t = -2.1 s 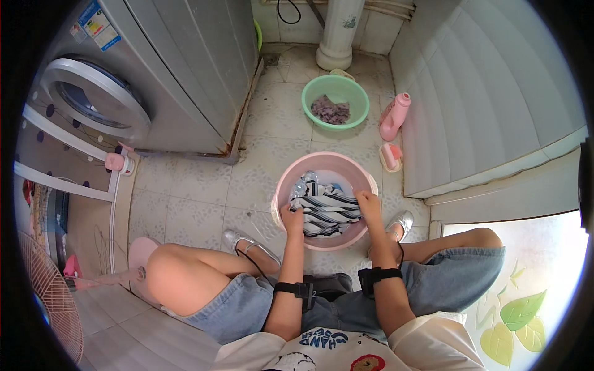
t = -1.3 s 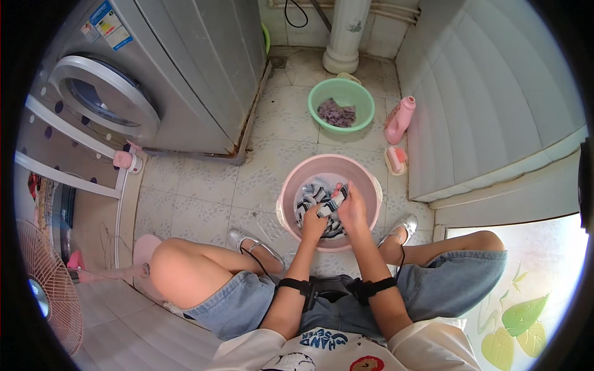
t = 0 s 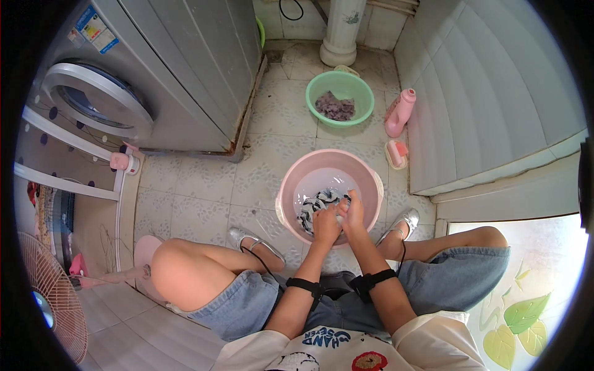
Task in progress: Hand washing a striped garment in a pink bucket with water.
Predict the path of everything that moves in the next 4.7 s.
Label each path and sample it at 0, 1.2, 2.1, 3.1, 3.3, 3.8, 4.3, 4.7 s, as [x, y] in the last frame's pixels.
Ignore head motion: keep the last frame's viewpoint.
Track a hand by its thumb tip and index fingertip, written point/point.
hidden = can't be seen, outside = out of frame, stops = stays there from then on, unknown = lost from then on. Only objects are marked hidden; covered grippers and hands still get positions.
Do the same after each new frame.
black and white striped garment: [317, 207] [324, 203] [323, 206] [320, 197] stops
left hand: [340, 221]/[336, 210] [325, 217]/[316, 206] [301, 201]/[297, 197] [317, 215]/[316, 216] [303, 204]/[307, 200] [309, 201]/[310, 202] [325, 211]/[326, 206] [324, 225]/[324, 218]
right hand: [349, 191]/[346, 198] [343, 222]/[345, 210] [341, 207]/[349, 202] [335, 227]/[336, 216] [337, 220]/[336, 211] [330, 224]/[329, 218] [329, 223]/[331, 221] [328, 228]/[330, 226]

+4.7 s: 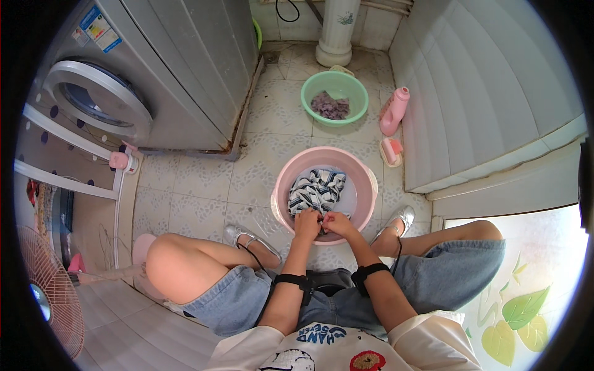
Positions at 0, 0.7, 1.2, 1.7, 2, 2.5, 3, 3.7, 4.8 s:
left hand: [319, 222]/[319, 216] [324, 213]/[323, 211] [324, 196]/[319, 197] [320, 217]/[317, 213] [319, 215]/[310, 213] [315, 220]/[317, 210] [313, 225]/[318, 220] [316, 218]/[307, 191] [311, 215]/[306, 197]
right hand: [323, 225]/[325, 224] [324, 221]/[324, 217] [333, 212]/[337, 208] [352, 199]/[353, 197] [337, 216]/[329, 211] [329, 221]/[335, 217] [328, 225]/[332, 223] [344, 199]/[341, 201] [336, 221]/[333, 208]

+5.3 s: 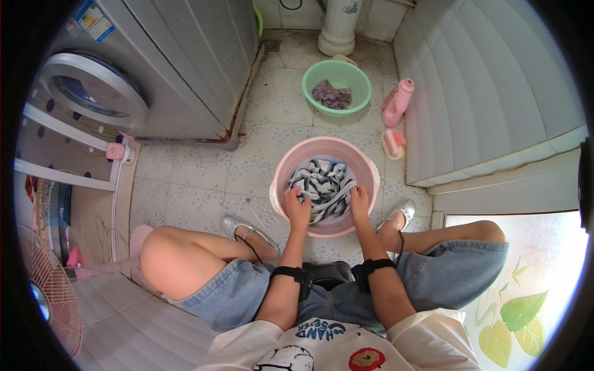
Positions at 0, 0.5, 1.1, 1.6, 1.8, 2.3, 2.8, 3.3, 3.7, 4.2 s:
black and white striped garment: [321, 188] [323, 184] [324, 185] [321, 187] [322, 186] [322, 186] [321, 181] [322, 187] [336, 184] [323, 181]
left hand: [309, 197]/[303, 188] [312, 194]/[310, 187] [313, 200]/[316, 192] [312, 199]/[310, 195] [312, 195]/[310, 194] [311, 183]/[320, 176] [312, 177]/[323, 184] [289, 175]/[297, 179] [321, 187]/[307, 164] [343, 196]/[335, 182]
right hand: [354, 186]/[354, 187] [355, 174]/[350, 173] [353, 187]/[351, 185] [349, 188]/[348, 191] [336, 199]/[342, 195] [335, 205]/[340, 194] [319, 205]/[326, 185] [331, 205]/[336, 193] [353, 181]/[350, 163] [328, 187]/[323, 177]

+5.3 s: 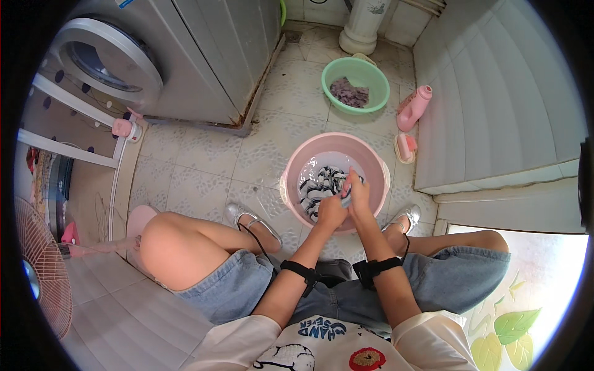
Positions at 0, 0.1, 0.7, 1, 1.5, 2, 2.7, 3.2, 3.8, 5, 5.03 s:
black and white striped garment: [325, 188] [324, 188] [327, 190] [327, 189] [326, 193] [329, 195] [326, 193] [326, 174] [337, 172] [338, 177] [336, 177]
left hand: [349, 206]/[341, 202] [348, 208]/[341, 202] [344, 211]/[334, 197] [340, 208]/[333, 203] [345, 211]/[340, 203] [346, 217]/[341, 207] [330, 199]/[327, 195] [339, 177]/[337, 182] [349, 185]/[349, 176] [333, 192]/[330, 181] [332, 190]/[328, 178]
right hand: [350, 169]/[348, 180] [353, 170]/[352, 183] [362, 174]/[355, 176] [334, 186]/[339, 183] [349, 185]/[353, 191] [358, 176]/[358, 177] [348, 192]/[343, 187] [322, 204]/[336, 177] [340, 187]/[339, 182] [333, 184]/[334, 177] [333, 186]/[334, 176]

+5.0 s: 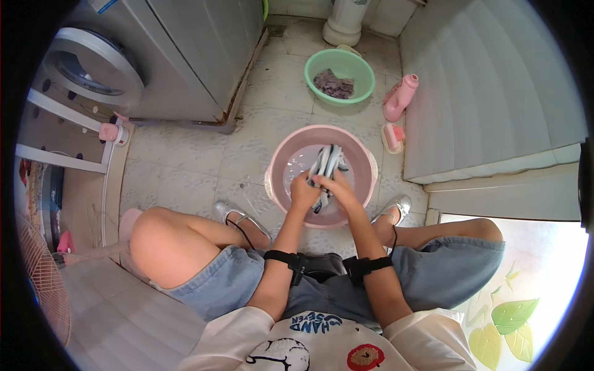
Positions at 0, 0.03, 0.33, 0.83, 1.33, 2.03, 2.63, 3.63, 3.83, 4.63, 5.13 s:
black and white striped garment: [326, 170] [323, 170] [322, 168] [325, 166] [322, 169] [328, 169] [328, 167] [314, 169] [308, 166] [323, 179] [322, 180]
left hand: [322, 185]/[318, 174] [320, 183]/[316, 172] [327, 180]/[322, 170] [329, 178]/[327, 171] [329, 180]/[327, 172] [334, 179]/[331, 178] [322, 169]/[307, 160] [318, 168]/[316, 162] [313, 164]/[311, 159] [321, 185]/[321, 179] [314, 189]/[314, 182]
right hand: [321, 177]/[321, 170] [321, 179]/[321, 169] [316, 205]/[329, 165] [315, 194]/[334, 161] [321, 196]/[325, 172] [326, 185]/[321, 184] [321, 188]/[323, 177] [316, 195]/[317, 174] [329, 182]/[327, 171] [340, 169]/[336, 170] [334, 182]/[344, 183]

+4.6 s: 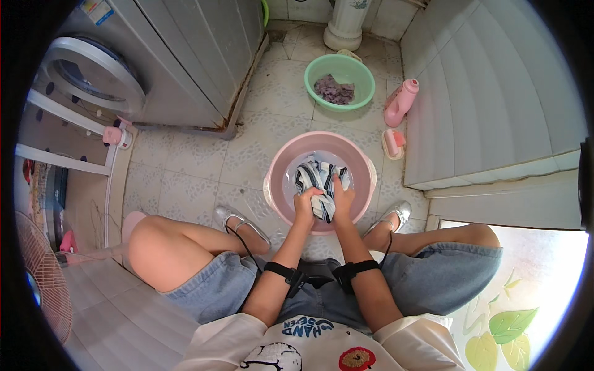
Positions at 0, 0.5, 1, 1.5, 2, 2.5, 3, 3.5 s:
left hand: [318, 192]/[319, 186] [312, 195]/[312, 188] [308, 192]/[311, 192] [305, 177]/[311, 180] [312, 185]/[316, 182] [292, 189]/[281, 175] [312, 202]/[311, 192] [320, 198]/[318, 196]
right hand: [338, 176]/[334, 177] [333, 188]/[343, 189] [324, 183]/[329, 181] [312, 187]/[313, 189] [321, 197]/[334, 183] [343, 198]/[346, 198] [353, 188]/[354, 181] [335, 196]/[330, 182]

